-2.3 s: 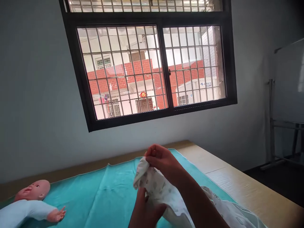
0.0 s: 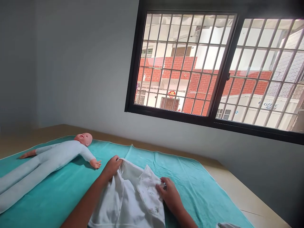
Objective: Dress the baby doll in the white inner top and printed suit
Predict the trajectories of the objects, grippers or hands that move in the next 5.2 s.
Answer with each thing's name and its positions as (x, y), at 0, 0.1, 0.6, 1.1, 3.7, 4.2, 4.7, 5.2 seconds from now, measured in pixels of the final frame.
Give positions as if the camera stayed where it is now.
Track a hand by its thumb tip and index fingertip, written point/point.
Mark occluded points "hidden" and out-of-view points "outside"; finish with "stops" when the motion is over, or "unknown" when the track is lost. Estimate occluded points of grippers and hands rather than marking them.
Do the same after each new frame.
white inner top: (133, 196) (134, 195) (132, 182) (131, 191) (133, 190) (132, 200) stops
left hand: (119, 160)/(118, 163) (121, 158)/(119, 160) (120, 146)/(120, 151) (140, 154)/(138, 157) (122, 152)/(121, 153) (142, 183)/(144, 183) (151, 190)/(155, 175) (158, 192)/(157, 195)
right hand: (159, 184)/(159, 181) (159, 184)/(158, 184) (167, 172)/(164, 175) (142, 192)/(139, 183) unknown

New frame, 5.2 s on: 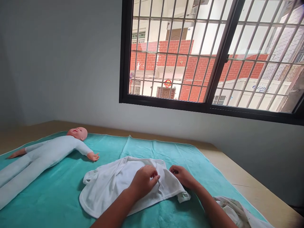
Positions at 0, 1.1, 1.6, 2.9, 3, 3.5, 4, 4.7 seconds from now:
white inner top: (131, 185) (131, 186) (131, 186) (138, 187) (138, 187) stops
left hand: (158, 177)/(157, 179) (167, 192)/(168, 192) (171, 188)/(169, 191) (121, 159)/(120, 160) (121, 158)/(121, 159) (128, 165)/(136, 160) (139, 170)/(139, 162) (123, 154)/(126, 152)
right hand: (169, 173)/(170, 175) (175, 164)/(173, 165) (180, 160)/(179, 162) (164, 166)/(167, 172) (165, 164)/(167, 171) (161, 160)/(162, 166) (161, 159)/(162, 165) (139, 172)/(139, 162)

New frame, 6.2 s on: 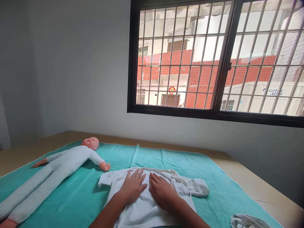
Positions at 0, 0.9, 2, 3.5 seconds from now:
white inner top: (148, 196) (150, 196) (147, 196) (152, 205)
left hand: (146, 185)/(147, 175) (140, 226)/(143, 223) (136, 221)/(141, 222) (133, 224)/outside
right hand: (151, 189)/(148, 178) (196, 226)/(190, 225) (193, 222)/(193, 221) outside

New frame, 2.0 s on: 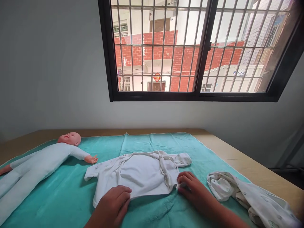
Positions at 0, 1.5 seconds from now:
white inner top: (138, 176) (142, 183)
left hand: (128, 200)/(133, 200) (125, 203)/(127, 209)
right hand: (179, 187)/(179, 187) (188, 190)/(185, 195)

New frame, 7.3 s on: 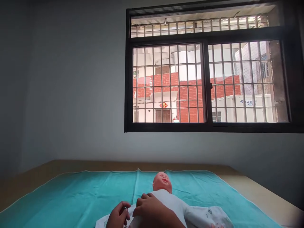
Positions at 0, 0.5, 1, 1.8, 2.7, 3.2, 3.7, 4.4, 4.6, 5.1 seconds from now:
baby doll: (169, 208) outside outside hidden hidden hidden (171, 226) (165, 218) (160, 221) outside
white inner top: (131, 220) outside outside outside (136, 220) (146, 216) (144, 220) (136, 213) (140, 227) (134, 223)
right hand: outside/(135, 220) (136, 215)/(141, 212) (134, 214)/(138, 211) unknown

